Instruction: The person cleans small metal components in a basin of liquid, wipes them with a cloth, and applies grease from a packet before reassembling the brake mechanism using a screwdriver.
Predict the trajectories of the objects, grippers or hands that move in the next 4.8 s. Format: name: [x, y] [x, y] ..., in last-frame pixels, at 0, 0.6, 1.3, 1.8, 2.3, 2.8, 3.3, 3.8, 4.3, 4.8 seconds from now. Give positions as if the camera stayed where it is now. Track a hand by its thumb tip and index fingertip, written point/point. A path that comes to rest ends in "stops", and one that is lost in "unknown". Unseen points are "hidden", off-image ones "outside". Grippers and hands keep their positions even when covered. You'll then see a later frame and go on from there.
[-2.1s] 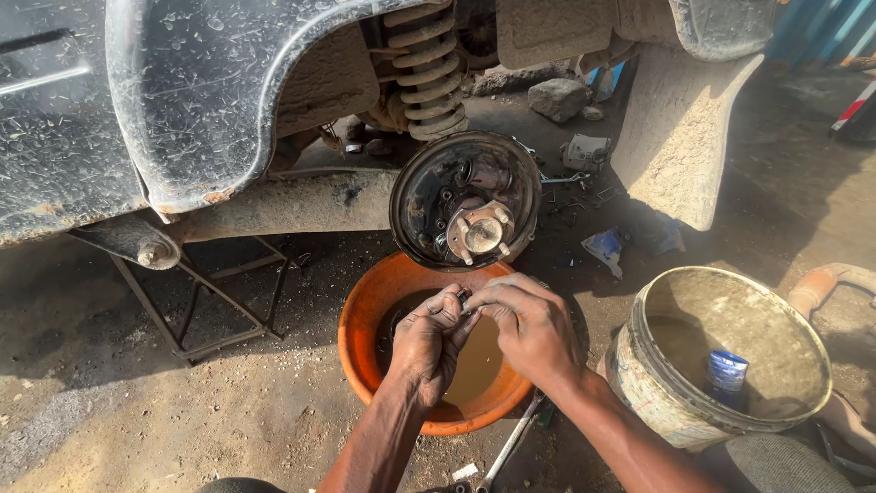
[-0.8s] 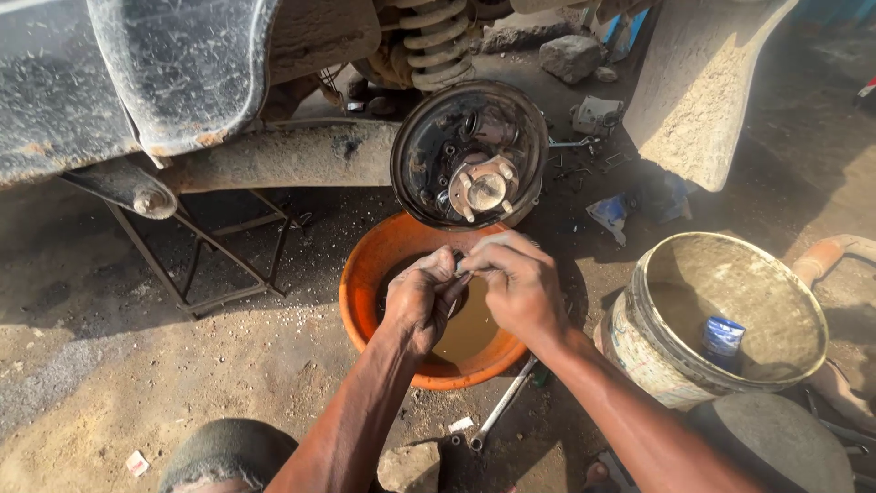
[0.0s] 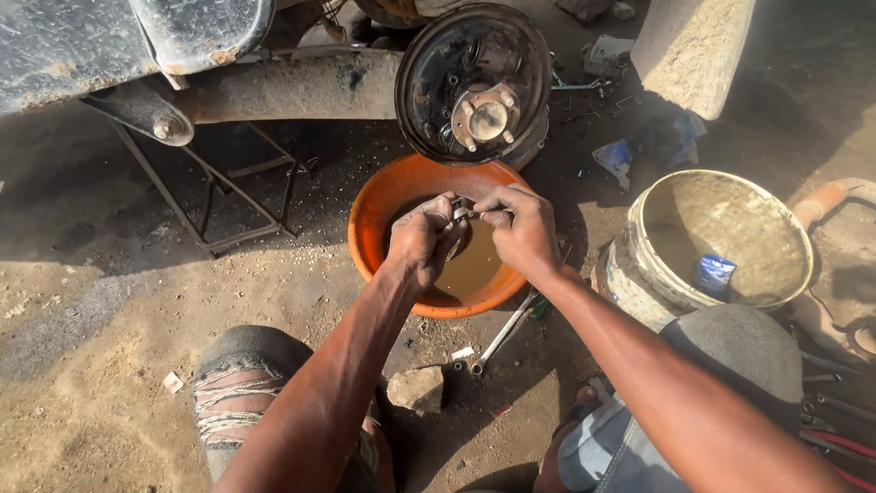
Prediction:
small metal brake cylinder piston: [461, 211] [447, 212] [400, 218] [402, 226] [392, 223] [397, 223] [397, 221] stops
small strip of dark sandpaper: [476, 214] [466, 214] [411, 217] [409, 218] [408, 219] [406, 220] [407, 213] [407, 206] [410, 213] [429, 181]
left hand: [444, 208]/[451, 199] [431, 203]/[444, 198] [386, 226]/[390, 201] [384, 231]/[390, 205] [378, 225]/[382, 204] [382, 231]/[387, 206] [372, 225]/[376, 200] [376, 220]/[390, 203] [384, 221]/[393, 201] [391, 223]/[399, 197]
right hand: [495, 211]/[480, 206] [489, 211]/[472, 205] [419, 215]/[412, 212] [424, 220]/[405, 220] [431, 224]/[405, 223] [434, 223]/[409, 216] [415, 230]/[390, 230] [427, 204]/[413, 196] [428, 212]/[411, 208] [438, 189]/[432, 181]

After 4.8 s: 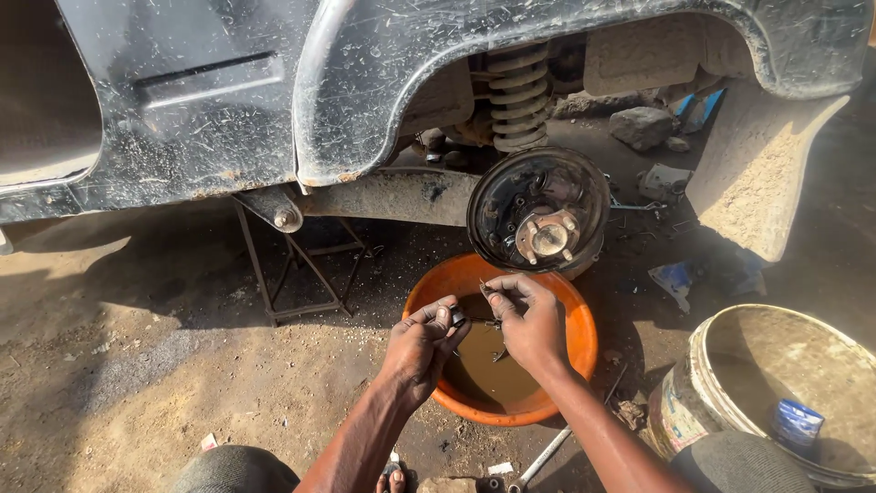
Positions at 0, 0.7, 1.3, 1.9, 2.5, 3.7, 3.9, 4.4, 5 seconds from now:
small strip of dark sandpaper: [486, 289] hidden hidden [476, 291] hidden hidden [486, 294] [482, 301] [478, 308]
right hand: [493, 297]/[488, 289] [470, 320]/[453, 311] [469, 310]/[457, 303] [489, 297]/[481, 289] [483, 317]/[463, 313] [476, 316]/[464, 310] [506, 299]/[495, 291] [492, 317]/[470, 315] [500, 306]/[485, 299]

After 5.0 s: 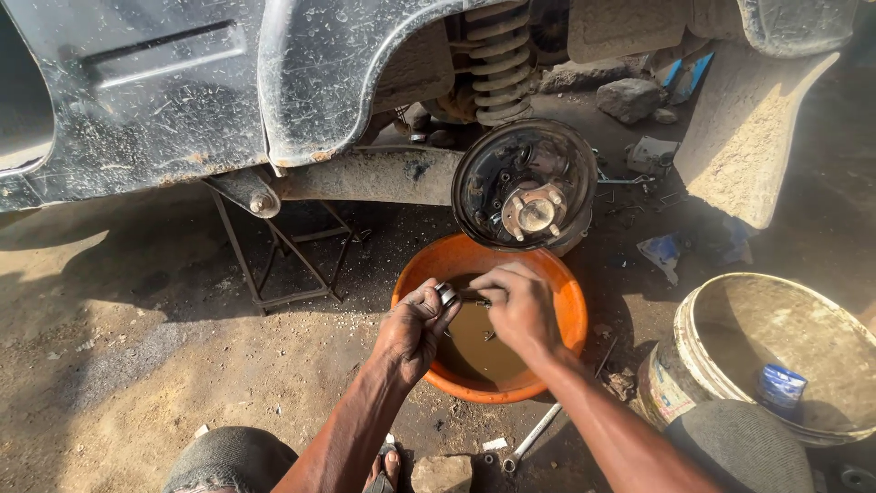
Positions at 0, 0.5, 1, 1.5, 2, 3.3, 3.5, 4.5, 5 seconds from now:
small strip of dark sandpaper: [471, 292] [474, 295] [473, 290] [476, 286] [472, 306] [467, 309] [465, 314] [485, 279] [483, 297]
left hand: [433, 291]/[440, 281] [441, 299]/[451, 292] [442, 304]/[447, 287] [440, 297]/[450, 282] [446, 304]/[448, 286] [445, 299]/[444, 286] [448, 299]/[450, 286] [437, 298]/[448, 283] [444, 299]/[459, 290]
right hand: [493, 289]/[478, 282] [487, 290]/[473, 283] [484, 286]/[474, 283] [479, 281]/[474, 274] [474, 288]/[472, 295] [470, 296]/[468, 298] [467, 298]/[466, 297] [501, 285]/[489, 273] [507, 296]/[489, 287]

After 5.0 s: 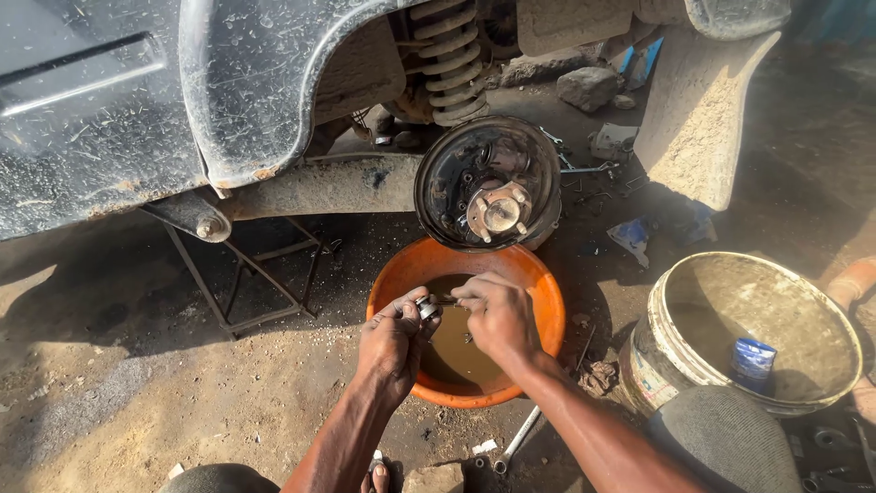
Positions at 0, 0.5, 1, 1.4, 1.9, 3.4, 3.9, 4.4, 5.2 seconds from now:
small metal brake cylinder piston: [427, 310] [427, 304] [432, 301] [429, 304] [432, 298] [522, 313] [531, 312] [541, 315] hidden
left hand: [410, 305]/[426, 294] [416, 316]/[422, 289] [420, 321]/[423, 288] [419, 322]/[424, 286] [422, 312]/[425, 286] [523, 318]/[526, 306] [528, 321]/[524, 289] [510, 307]/[508, 299] [473, 339]/[470, 334]
right hand: [475, 296]/[455, 289] [461, 305]/[436, 298] [467, 295]/[441, 289] [467, 298]/[440, 288] [457, 295]/[443, 290] [537, 318]/[528, 298] [538, 329]/[528, 302] [551, 315]/[543, 313] [576, 326]/[585, 327]

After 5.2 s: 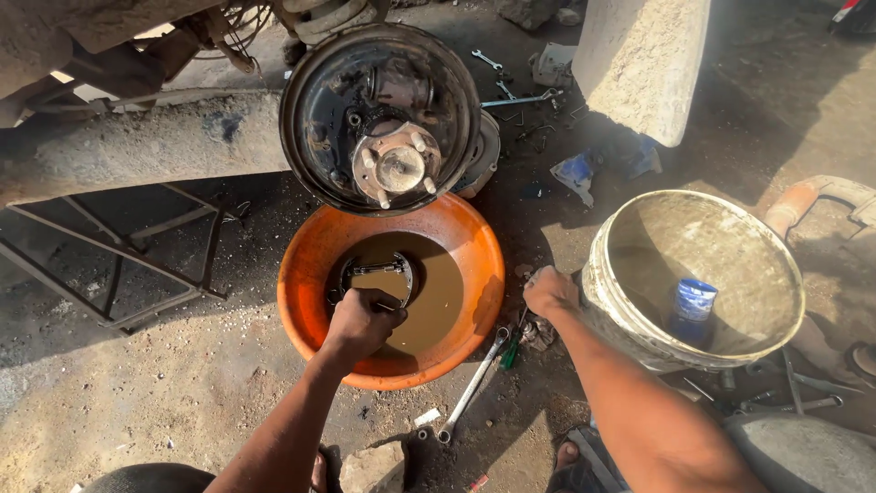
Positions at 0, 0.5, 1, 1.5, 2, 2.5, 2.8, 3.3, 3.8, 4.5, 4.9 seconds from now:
small strip of dark sandpaper: hidden hidden hidden hidden [430, 277] [375, 267] [354, 277] [349, 278] [342, 271] [348, 257] [351, 249]
small metal brake cylinder piston: hidden hidden hidden hidden [394, 289] [365, 284] [358, 285] [363, 287] [360, 281] [350, 288] [360, 279]
left hand: [401, 316]/[399, 309] [381, 307]/[376, 306] [421, 328]/[399, 320] [409, 323]/[402, 318] [392, 291]/[399, 283] [344, 290]/[357, 273] [340, 291]/[355, 268] [348, 288]/[358, 271] [345, 285]/[357, 263] stops
right hand: [529, 285]/[540, 284] [421, 307]/[433, 309] [445, 299]/[455, 296] [448, 307]/[439, 300] [435, 286]/[428, 274] [382, 274]/[372, 262] [362, 277]/[351, 264] [365, 272]/[344, 271] [360, 271]/[338, 269] [356, 278]/[333, 274] [366, 250]/[352, 243]

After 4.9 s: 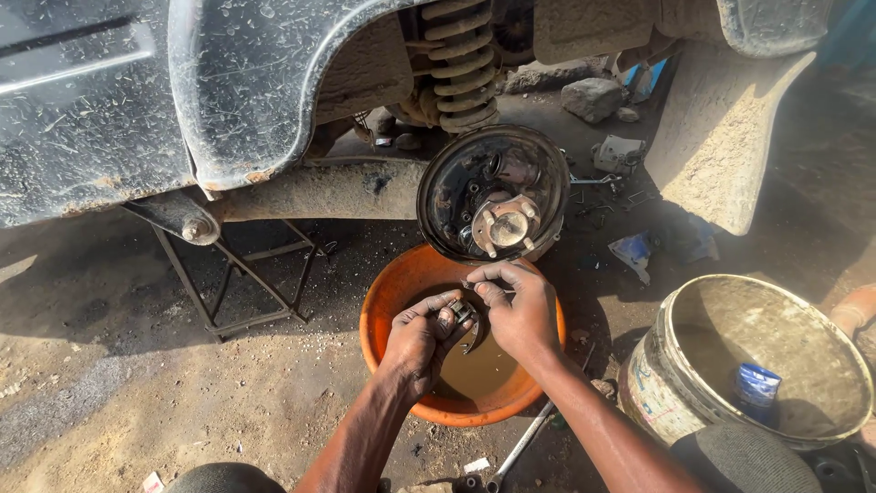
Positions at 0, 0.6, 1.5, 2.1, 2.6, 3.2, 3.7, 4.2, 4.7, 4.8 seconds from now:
small strip of dark sandpaper: [469, 286] [468, 292] [466, 301] [463, 301] [477, 289] hidden hidden [457, 289] [469, 318] [467, 316]
right hand: [481, 288]/[472, 281] [475, 308]/[459, 301] [483, 304]/[460, 298] [485, 303]/[465, 297] [485, 291]/[478, 282] [473, 306]/[456, 301] [471, 297]/[460, 288] [461, 293]/[460, 284] [465, 289]/[467, 301] [468, 286]/[470, 297]

